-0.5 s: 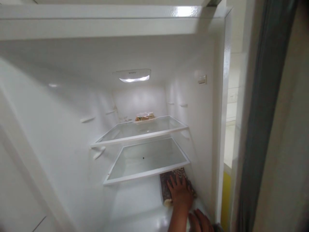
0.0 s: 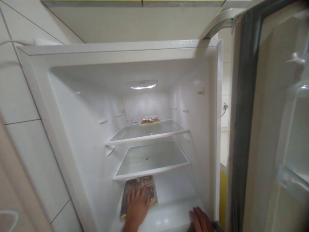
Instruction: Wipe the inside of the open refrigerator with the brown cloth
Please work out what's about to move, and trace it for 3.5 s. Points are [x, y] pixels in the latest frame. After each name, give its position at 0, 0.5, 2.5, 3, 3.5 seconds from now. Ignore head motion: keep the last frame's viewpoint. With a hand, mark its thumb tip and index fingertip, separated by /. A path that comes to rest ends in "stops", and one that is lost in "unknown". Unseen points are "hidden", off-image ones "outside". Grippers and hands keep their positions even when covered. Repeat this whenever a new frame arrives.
brown patterned cloth: [139, 194] [142, 206] [137, 172] [134, 194] [142, 206]
left hand: [148, 197]/[147, 186] [151, 223]/[150, 205] [145, 175]/[144, 170] [139, 206]/[141, 194] outside/[153, 207]

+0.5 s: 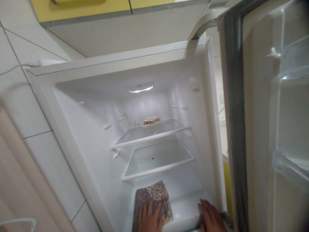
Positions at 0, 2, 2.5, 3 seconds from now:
brown patterned cloth: [152, 203] [144, 172] [144, 192] [152, 203]
left hand: [161, 218]/[160, 202] [152, 174]/[151, 169] [149, 203]/[150, 192] [163, 229]/[162, 203]

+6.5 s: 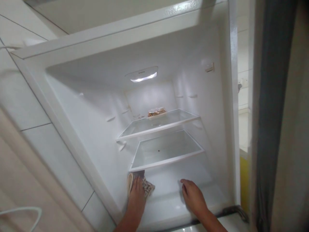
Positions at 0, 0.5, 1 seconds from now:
brown patterned cloth: [140, 184] [140, 175] [140, 166]

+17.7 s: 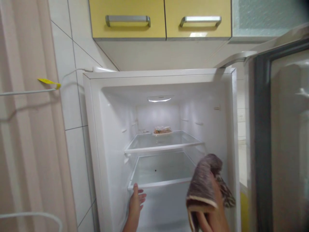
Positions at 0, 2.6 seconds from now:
left hand: [135, 185]/[143, 191] [141, 180]/[148, 184]

